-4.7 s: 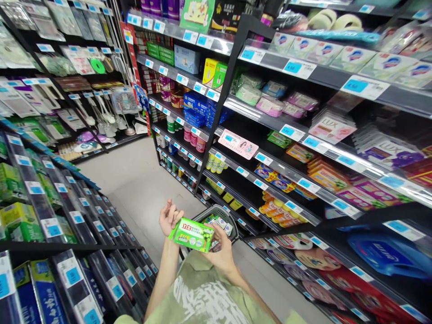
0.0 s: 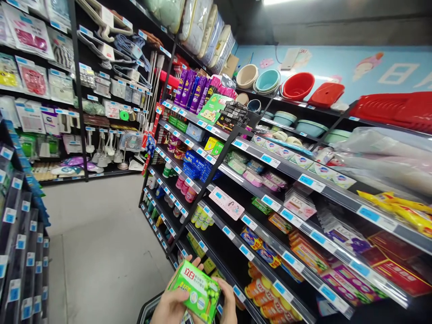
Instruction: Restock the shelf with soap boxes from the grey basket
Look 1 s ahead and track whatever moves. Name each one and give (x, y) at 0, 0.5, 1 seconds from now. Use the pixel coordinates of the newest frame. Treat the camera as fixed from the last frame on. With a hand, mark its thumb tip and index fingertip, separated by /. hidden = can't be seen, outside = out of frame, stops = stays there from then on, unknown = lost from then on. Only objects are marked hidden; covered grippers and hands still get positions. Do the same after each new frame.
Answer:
green laundry soap pack: (196, 291) (193, 295) (176, 306)
right hand: (194, 303)/(218, 281) (193, 319)/(218, 298) outside/(189, 321)

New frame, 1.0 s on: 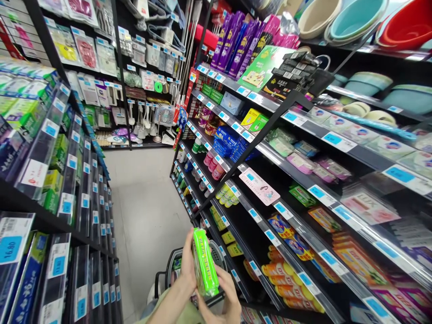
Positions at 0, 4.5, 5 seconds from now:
green laundry soap pack: (205, 263) (306, 197) (306, 197)
left hand: (196, 226)/(204, 236) (164, 301)/(163, 301) unknown

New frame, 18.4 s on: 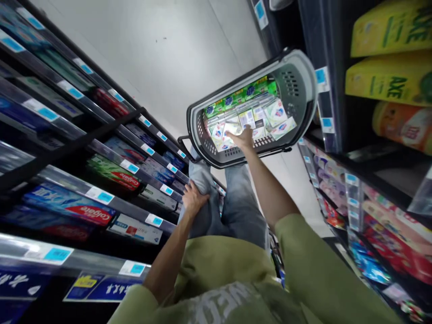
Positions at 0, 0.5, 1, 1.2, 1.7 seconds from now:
white and green soap box: hidden (231, 133) (204, 167) (198, 171) (192, 177)
left hand: (207, 195)/(190, 180) (206, 194)/(189, 181) (193, 176)/(193, 173) (197, 177)/(189, 170) (198, 174)/(195, 170)
right hand: (227, 132)/(246, 124) (224, 140)/(237, 132) (203, 178)/(210, 170) (199, 183)/(203, 172) (202, 162)/(202, 157)

